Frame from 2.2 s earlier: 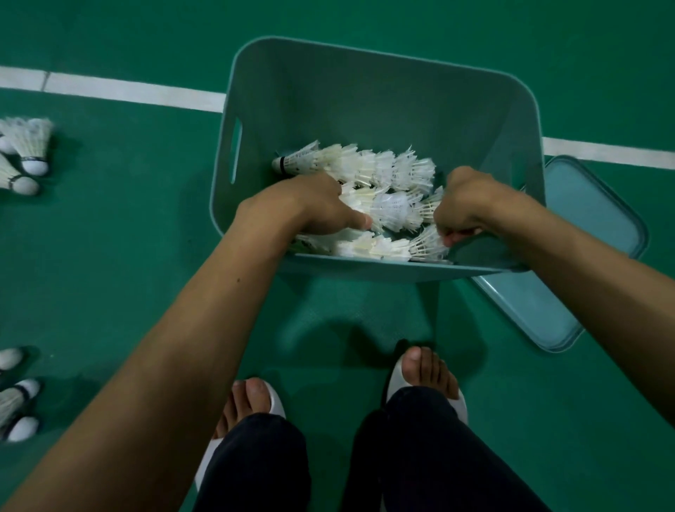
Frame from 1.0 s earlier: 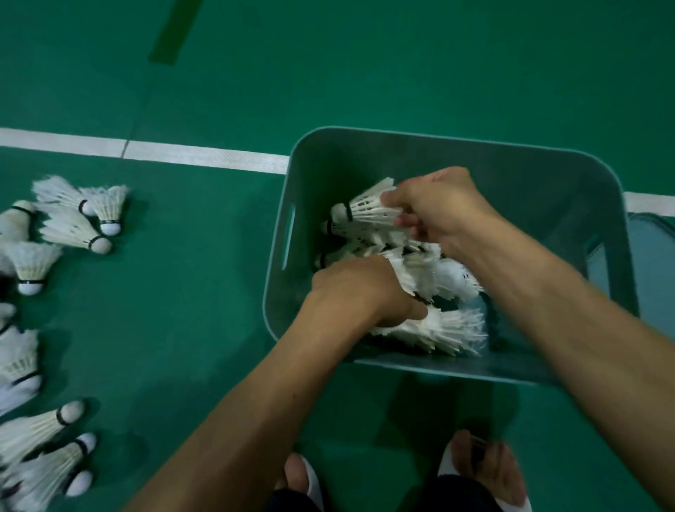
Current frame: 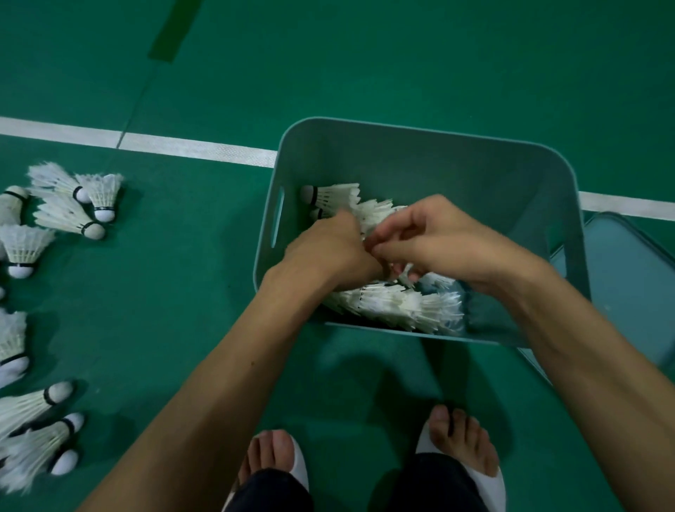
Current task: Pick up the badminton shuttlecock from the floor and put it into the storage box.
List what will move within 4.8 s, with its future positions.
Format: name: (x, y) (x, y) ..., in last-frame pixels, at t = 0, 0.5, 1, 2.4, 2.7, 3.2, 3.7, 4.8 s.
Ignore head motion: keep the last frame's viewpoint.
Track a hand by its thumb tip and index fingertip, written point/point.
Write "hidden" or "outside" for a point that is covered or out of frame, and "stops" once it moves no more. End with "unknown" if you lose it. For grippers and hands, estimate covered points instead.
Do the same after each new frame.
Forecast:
white feather shuttlecock: hidden (406, 221) (417, 217) (351, 198) (347, 202) hidden hidden hidden
cream feather shuttlecock: (32, 404) (32, 404) (32, 404) (32, 404) (32, 404) (32, 404) (22, 426) (87, 230)
black feather shuttlecock: (57, 463) (57, 463) (57, 463) (57, 463) (57, 463) hidden hidden (93, 352)
frayed white shuttlecock: (40, 445) (40, 445) (40, 445) (40, 445) (40, 445) (40, 445) (72, 475) (21, 297)
left hand: (398, 271)/(356, 235) (398, 306)/(403, 209) (370, 251)/(360, 210) (342, 227)/(331, 185) (346, 234)/(336, 182) (100, 355)/(89, 335) (54, 465)/(3, 481) (18, 279)/(36, 293)
right hand: (381, 256)/(372, 255) (386, 244)/(387, 258) (438, 217)/(440, 223) (365, 193)/(372, 200) (377, 165)/(387, 186) (75, 325)/(98, 313) (52, 433)/outside (50, 235)/(77, 234)

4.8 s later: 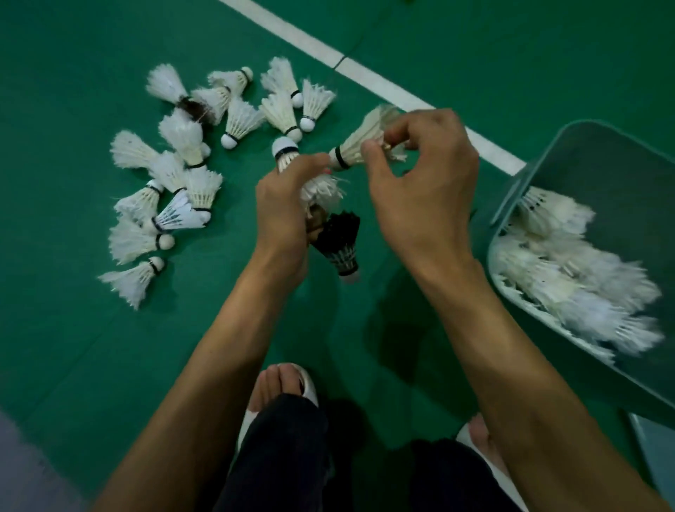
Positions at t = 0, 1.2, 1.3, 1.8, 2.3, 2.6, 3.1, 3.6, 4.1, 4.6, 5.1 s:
cream feather shuttlecock: (367, 140) (563, 219) (570, 226) hidden hidden hidden hidden hidden hidden hidden hidden
black feather shuttlecock: (340, 243) (599, 280) (601, 286) (584, 299) (642, 242) (643, 254) (605, 241) (631, 244) stops
frayed white shuttlecock: (304, 172) (601, 172) (610, 181) (601, 194) (551, 203) (536, 236) (537, 244) (613, 262) (644, 258) (617, 247) hidden
left hand: (327, 159)/(333, 176) (647, 169)/(639, 186) (655, 177)/(648, 196) (651, 187)/(626, 202) (596, 195)/(550, 194) (582, 205)/(538, 202) (572, 227)/(539, 218) (632, 246)/(597, 243) (573, 226)/(541, 180) (578, 235)/(575, 200) (478, 131)/(484, 102)
right hand: (371, 135)/(383, 142) (606, 240)/(604, 235) (600, 247)/(610, 241) (615, 293)/(612, 287) (664, 250)/(666, 254) (672, 265)/(673, 267) (614, 236)/(620, 242) (654, 254)/(657, 268) outside (659, 235)/(655, 255) (605, 84)/(586, 116)

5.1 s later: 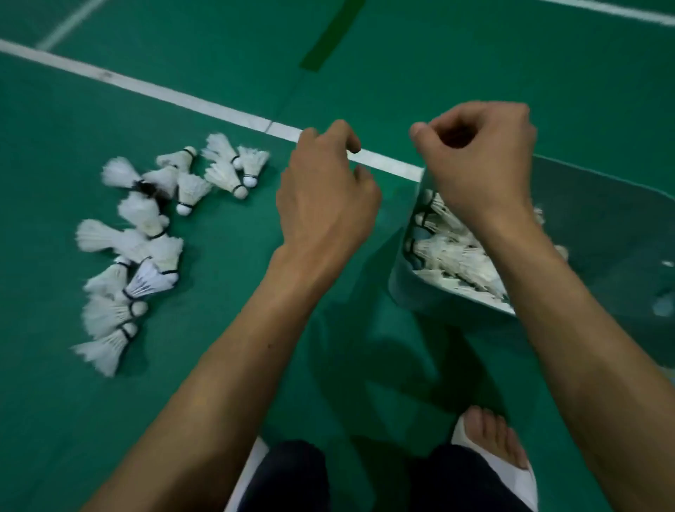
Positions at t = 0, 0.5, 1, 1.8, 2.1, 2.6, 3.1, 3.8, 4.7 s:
bluish-white plastic shuttlecock: (147, 281) (147, 281) (154, 274) (396, 124) (599, 209) (554, 237) (554, 230) hidden (546, 230)
white feather shuttlecock: (112, 314) (112, 314) (123, 321) (337, 144) (508, 202) (493, 236) (494, 248) (535, 268) (557, 232)
white feather shuttlecock: (108, 348) (118, 345) (124, 344) (376, 185) (555, 244) (514, 268) (510, 265) (527, 273) (509, 256)
left hand: (353, 162)/(354, 141) (128, 305)/(81, 300) (124, 315)/(114, 335) (350, 129)/(333, 169) (522, 196)/(490, 216) (504, 234)/(486, 236) (495, 245)/(471, 241) (546, 266)/(535, 263) (517, 221)/(511, 241)
right hand: (421, 115)/(420, 137) (187, 249)/(191, 251) (155, 271)/(160, 262) (413, 154)/(421, 161) (623, 217)/(623, 223) (578, 246)/(578, 240) (563, 229)/(569, 222) (533, 265)/(531, 252) (563, 228)/(562, 226)

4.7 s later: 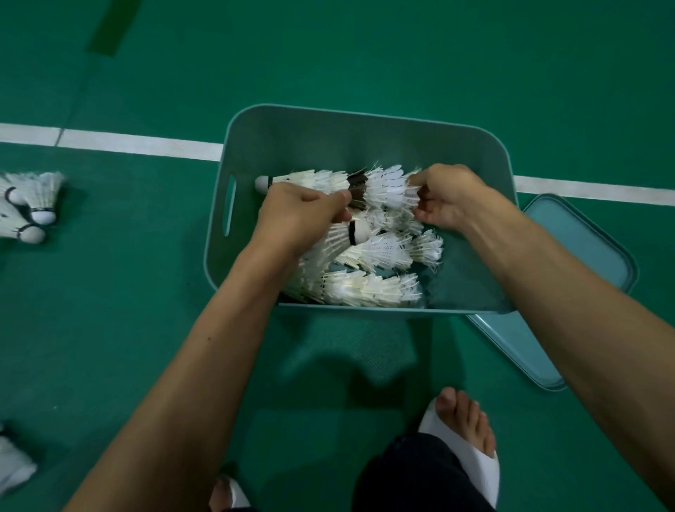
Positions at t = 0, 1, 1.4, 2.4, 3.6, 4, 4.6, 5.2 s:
white feather shuttlecock: (337, 240) (465, 175) (431, 195) (426, 195) hidden hidden hidden hidden
white feather shuttlecock: (13, 462) (13, 462) (13, 462) (13, 462) hidden outside (12, 320) (303, 178)
broad white feather shuttlecock: outside outside outside outside outside outside outside (160, 96)
white feather shuttlecock: hidden hidden hidden hidden hidden hidden (6, 325) (25, 342)
left hand: (349, 193)/(348, 217) (338, 208)/(330, 189) (341, 220)/(332, 173) (314, 224)/(328, 209) outside outside outside (200, 122)/(216, 149)
right hand: (409, 184)/(408, 182) (485, 173)/(481, 171) (437, 202)/(432, 198) (429, 246)/(427, 249) outside outside (39, 326)/(15, 323) (330, 183)/(333, 192)

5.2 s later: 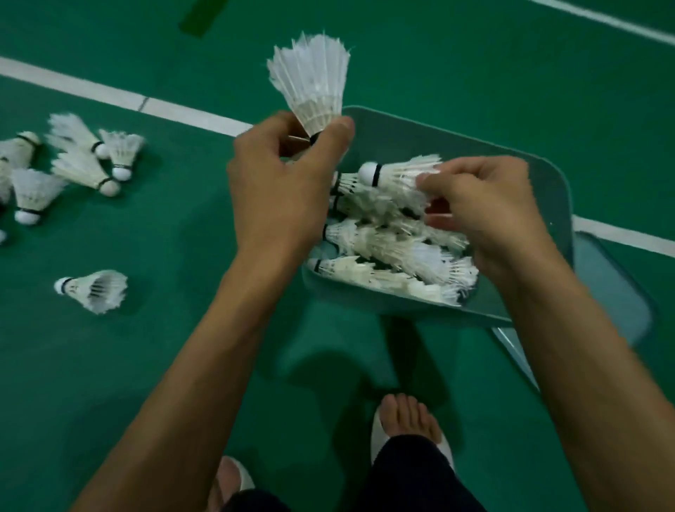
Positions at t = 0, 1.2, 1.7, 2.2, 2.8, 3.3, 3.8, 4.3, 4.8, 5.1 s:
white feather shuttlecock: (401, 177) hidden (340, 214) stops
white feather shuttlecock: hidden hidden hidden (374, 274) (379, 263) (391, 245) (435, 208) (398, 223) (394, 228) (394, 228)
broad white feather shuttlecock: (312, 88) (382, 195) (379, 217) (438, 217) (386, 222) (382, 217) hidden hidden hidden hidden
left hand: (341, 115)/(337, 140) (388, 223)/(357, 224) (396, 237)/(348, 223) (413, 254)/(371, 265) (399, 260)/(374, 247) (405, 235)/(379, 241) (430, 206)/(426, 206) (366, 239)/(364, 206) (357, 232)/(374, 203) (249, 183)/(283, 145)
right hand: (418, 185)/(421, 194) (374, 215)/(383, 213) (375, 199)/(374, 210) (437, 208)/(443, 208) (390, 220)/(403, 215) (403, 193)/(404, 212) (451, 218)/(455, 224) (406, 230)/(412, 231) (407, 202)/(421, 229) (407, 105)/(404, 145)

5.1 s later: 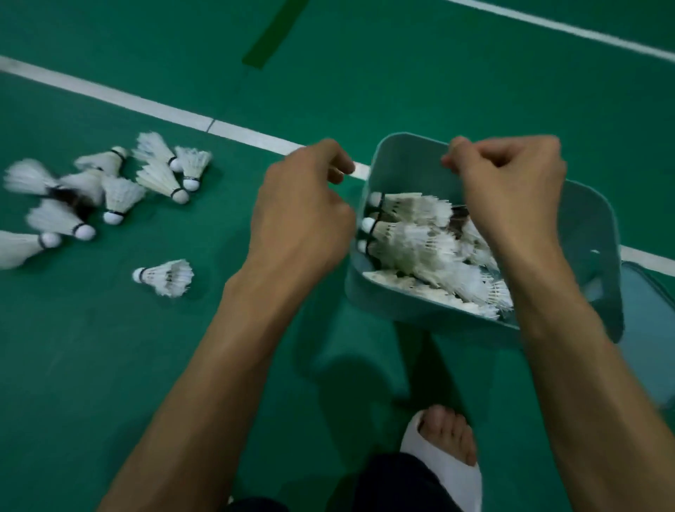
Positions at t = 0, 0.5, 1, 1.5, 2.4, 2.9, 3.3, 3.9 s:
white feather shuttlecock: (164, 278) (164, 278) (165, 206) (202, 202) (218, 213) (252, 120) (477, 176) (470, 206)
cream feather shuttlecock: (162, 182) (162, 182) (162, 182) (201, 187) (200, 212) (229, 129) (422, 176) hidden
white feather shuttlecock: (193, 167) (193, 167) (191, 177) (235, 200) (249, 231) (292, 136) (511, 225) (462, 253)
left hand: (319, 197)/(349, 166) (143, 308)/(135, 258) (173, 219)/(159, 215) (209, 222)/(197, 204) (226, 217)/(218, 228) (260, 139)/(259, 165) (489, 192)/(467, 199) (473, 212)/(448, 248)
right hand: (461, 136)/(454, 169) (172, 236)/(173, 221) (195, 186)/(181, 156) (229, 201)/(221, 201) (251, 235)/(253, 242) (274, 152)/(282, 161) (552, 230)/(541, 236) (490, 258)/(487, 253)

